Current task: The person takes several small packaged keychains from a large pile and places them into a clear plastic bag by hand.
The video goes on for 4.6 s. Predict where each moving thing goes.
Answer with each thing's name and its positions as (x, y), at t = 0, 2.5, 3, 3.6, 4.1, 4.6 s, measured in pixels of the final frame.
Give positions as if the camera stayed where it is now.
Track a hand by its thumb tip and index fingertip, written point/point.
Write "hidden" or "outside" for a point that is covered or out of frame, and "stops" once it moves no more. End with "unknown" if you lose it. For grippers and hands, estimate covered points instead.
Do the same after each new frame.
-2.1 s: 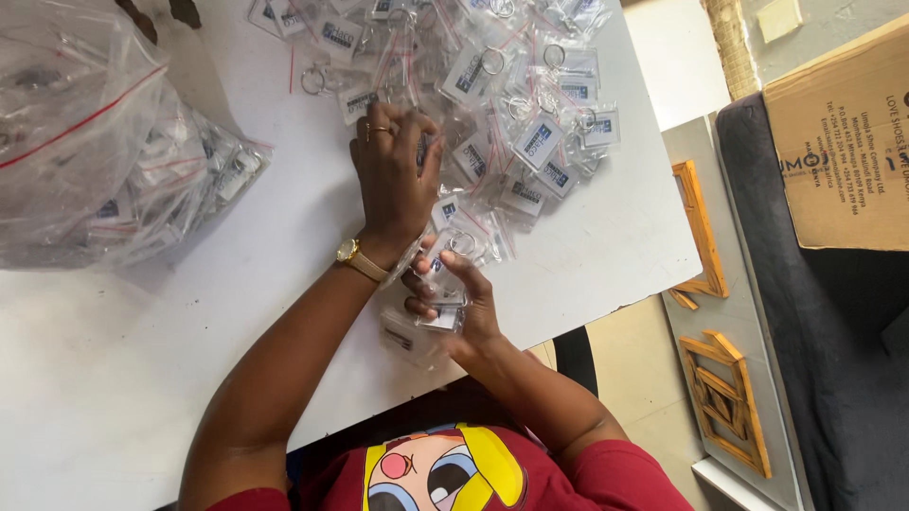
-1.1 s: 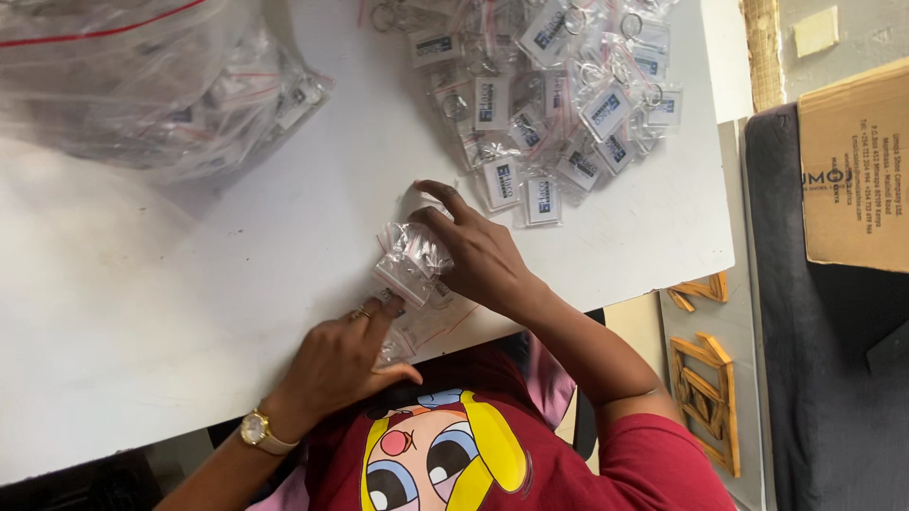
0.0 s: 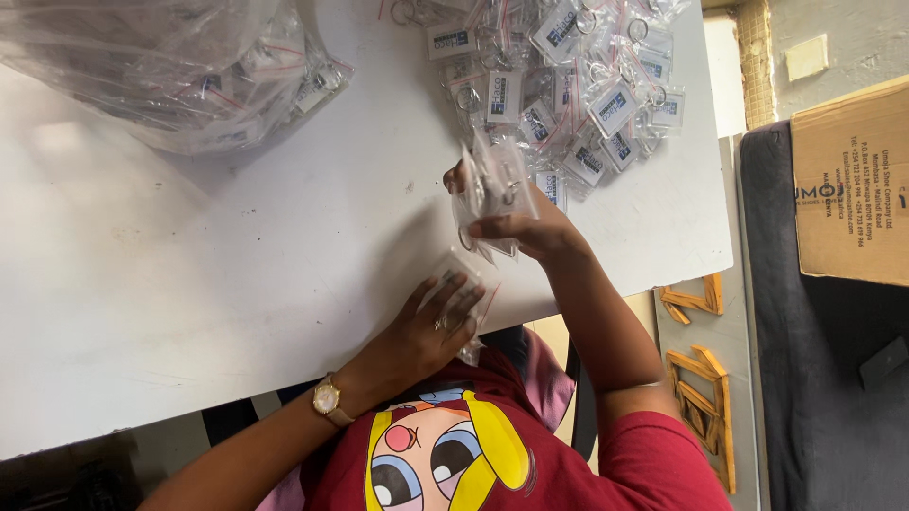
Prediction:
large clear bag full of keychains: (178, 68) outside outside outside stops
right hand: (455, 235)/(454, 187) outside unknown

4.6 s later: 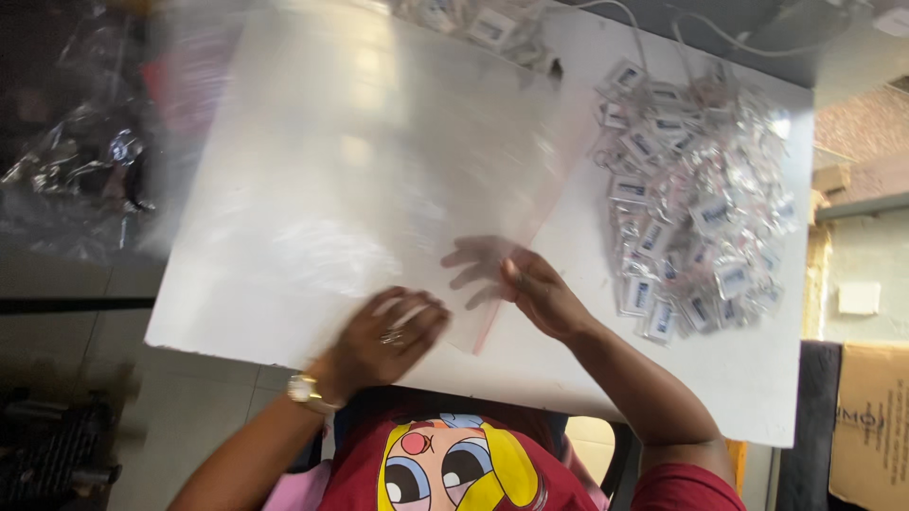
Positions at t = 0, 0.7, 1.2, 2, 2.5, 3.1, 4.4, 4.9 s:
clear zip bag with red seal: (369, 185) (504, 254) (550, 280) (543, 252) (545, 260) (544, 267) (553, 181) (552, 177)
left hand: (437, 325)/(447, 320) (579, 308)/(564, 310) (500, 241)/(499, 268) (498, 231)/(490, 223) (487, 202)/(491, 219) (591, 311)/(594, 303) (602, 267)/(597, 225) (675, 278)/(649, 219)
right hand: (502, 257)/(458, 243) (556, 329)/(577, 333) (630, 309)/(611, 286) (625, 289)/(626, 290) (654, 272)/(641, 249) (542, 334)/(531, 255) (690, 238)/(702, 223) (693, 259)/(723, 221)

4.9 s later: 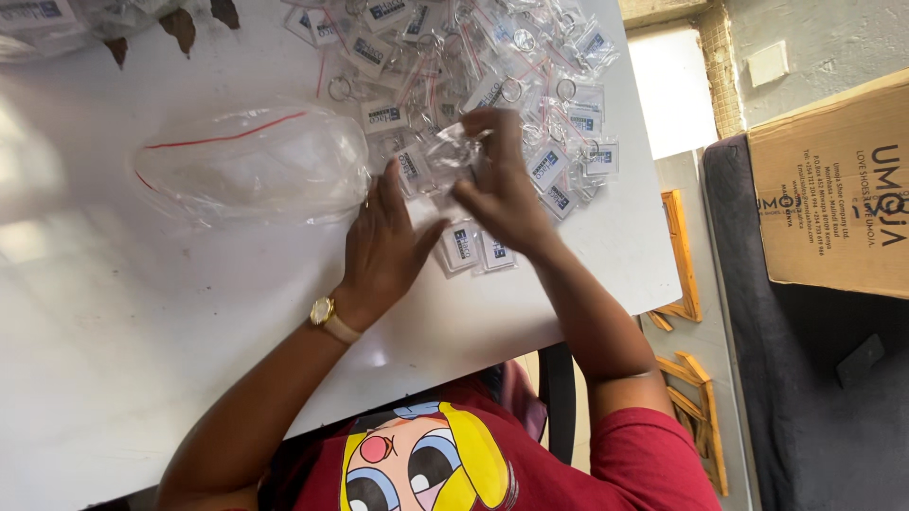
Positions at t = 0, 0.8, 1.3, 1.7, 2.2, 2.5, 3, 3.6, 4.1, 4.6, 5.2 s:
stack of packaged keychains: (496, 251) (533, 240) (521, 235) (530, 257) (534, 248) (528, 259) (515, 254) (516, 256) (526, 266) (510, 260) (483, 239)
handful of packaged keychains: hidden hidden hidden hidden hidden hidden hidden hidden (425, 134) (423, 158) (401, 188)
left hand: (450, 215)/(391, 156) (480, 263)/(468, 241) (457, 260)/(440, 228) (480, 272)/(473, 213) (491, 231)/(479, 225) (524, 282)/(514, 274) (428, 162)/(421, 139) (498, 321)/(496, 237) (471, 149)/(435, 71) (446, 161)/(452, 141) (389, 198)/(381, 186)
right hand: (462, 180)/(468, 120) (520, 200)/(510, 204) (501, 240)/(496, 217) (511, 257)/(517, 246) (498, 251)/(532, 212) (491, 279)/(499, 242) (542, 237)/(507, 199) (515, 240)/(493, 233) (518, 264)/(505, 232) (494, 257)/(491, 225) (459, 229)/(465, 201)

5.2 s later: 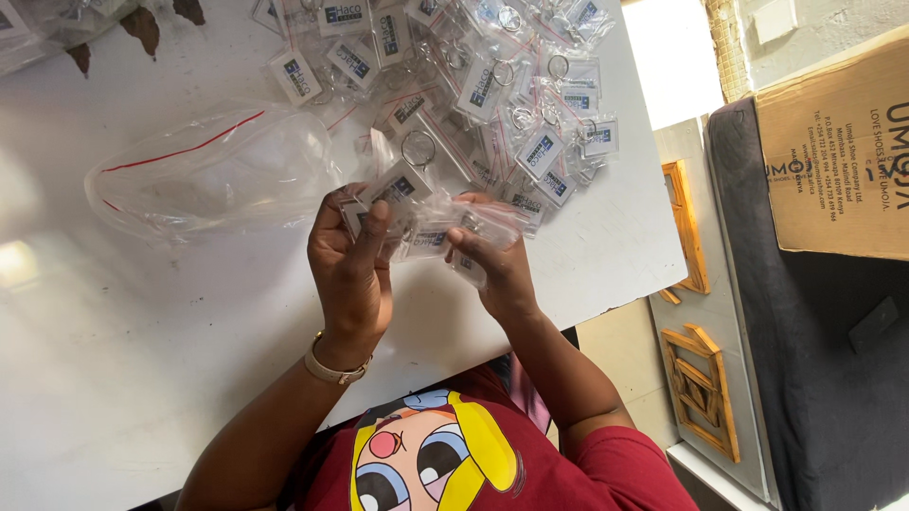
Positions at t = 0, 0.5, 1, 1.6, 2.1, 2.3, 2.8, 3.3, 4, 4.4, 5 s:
stack of packaged keychains: (480, 238) (506, 263) (480, 260) (491, 242) (514, 214) (503, 226) (458, 255) (446, 266) (518, 232) (479, 275) (353, 188)
handful of packaged keychains: (391, 192) (400, 234) (391, 237) (395, 240) (400, 251) (387, 239) (395, 254) (419, 278) hidden hidden hidden
packaged keychain: hidden (408, 283) (399, 281) (410, 294) (430, 314) (430, 314) (430, 314) (430, 314) (439, 303) (427, 292) hidden
left hand: (378, 204)/(369, 191) (382, 223)/(377, 202) (374, 227)/(363, 208) (402, 245)/(376, 227) (410, 237)/(395, 224) (384, 226)/(375, 213) (377, 222)/(369, 223) (410, 236)/(414, 237) (456, 323)/(425, 274) (415, 292)/(413, 289) (212, 175)/(146, 110)
right hand: (454, 230)/(459, 198) (521, 250)/(481, 243) (457, 270)/(450, 237) (471, 258)/(466, 209) (524, 192)/(502, 159) (509, 209)/(492, 170) (417, 251)/(428, 218) (444, 243)/(433, 216) (510, 213)/(512, 208) (458, 281)/(451, 228) (264, 222)/(263, 161)

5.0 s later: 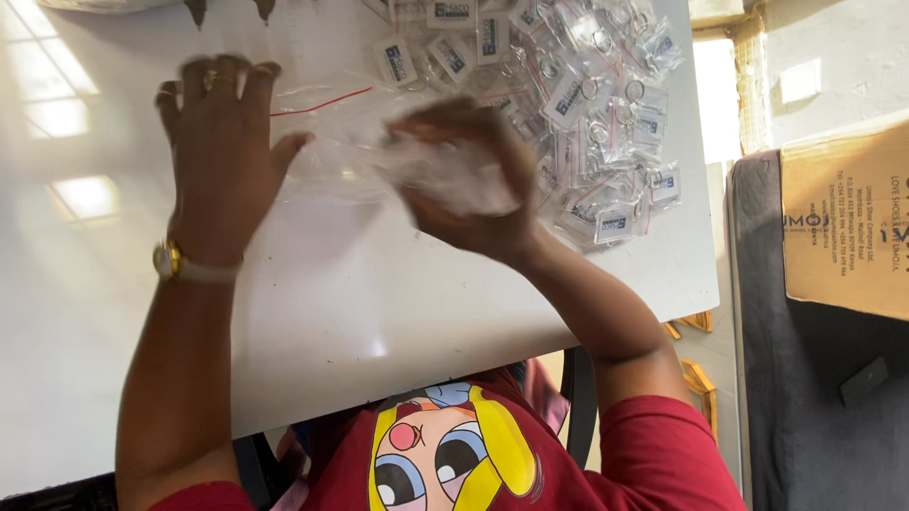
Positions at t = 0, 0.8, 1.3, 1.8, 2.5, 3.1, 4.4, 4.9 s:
clear zip bag with red seal: (305, 142) (327, 128) (319, 122) (280, 127) (269, 126) stops
stack of packaged keychains: (452, 170) (346, 130) (334, 138) (305, 149) (292, 151) stops
stack of packaged keychains: hidden hidden (453, 182) (453, 182) (468, 178) (539, 173) (499, 212) (543, 193)
left hand: (309, 140)/(269, 69) (272, 101)/(279, 71) (293, 192)/(249, 167) (208, 170)/(173, 140) (450, 150)/(453, 102) (478, 157)/(497, 156) (500, 187)/(496, 161) (475, 129)/(467, 121)
right hand: (394, 185)/(421, 127) (338, 185)/(317, 119) (358, 88)/(375, 58) (350, 108)/(351, 52) (478, 217)/(478, 157) (528, 194)/(539, 163) (487, 237)/(475, 208) (528, 169)/(504, 179)

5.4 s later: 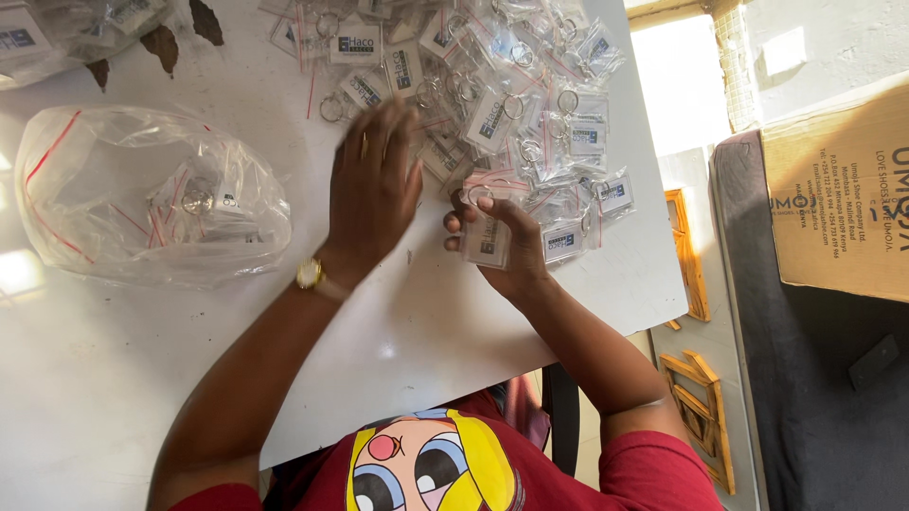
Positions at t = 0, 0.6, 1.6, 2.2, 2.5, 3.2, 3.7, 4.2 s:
stack of packaged keychains: (489, 224) (505, 197) (462, 245) (473, 218) (475, 224) (488, 209) (455, 257) (475, 238)
left hand: (417, 158)/(415, 112) (394, 147)/(399, 134) (456, 195)/(445, 195) (386, 125)/(380, 110) (466, 263)/(463, 222) (359, 178)/(365, 164) (410, 217)/(413, 174) (316, 76)/(333, 67)
right hand: (483, 200)/(466, 207) (481, 191)/(481, 173) (434, 238)/(427, 218) (453, 215)/(444, 191) (455, 216)/(440, 196) (448, 219)/(460, 191) (427, 260)/(416, 235) (467, 229)/(441, 204)

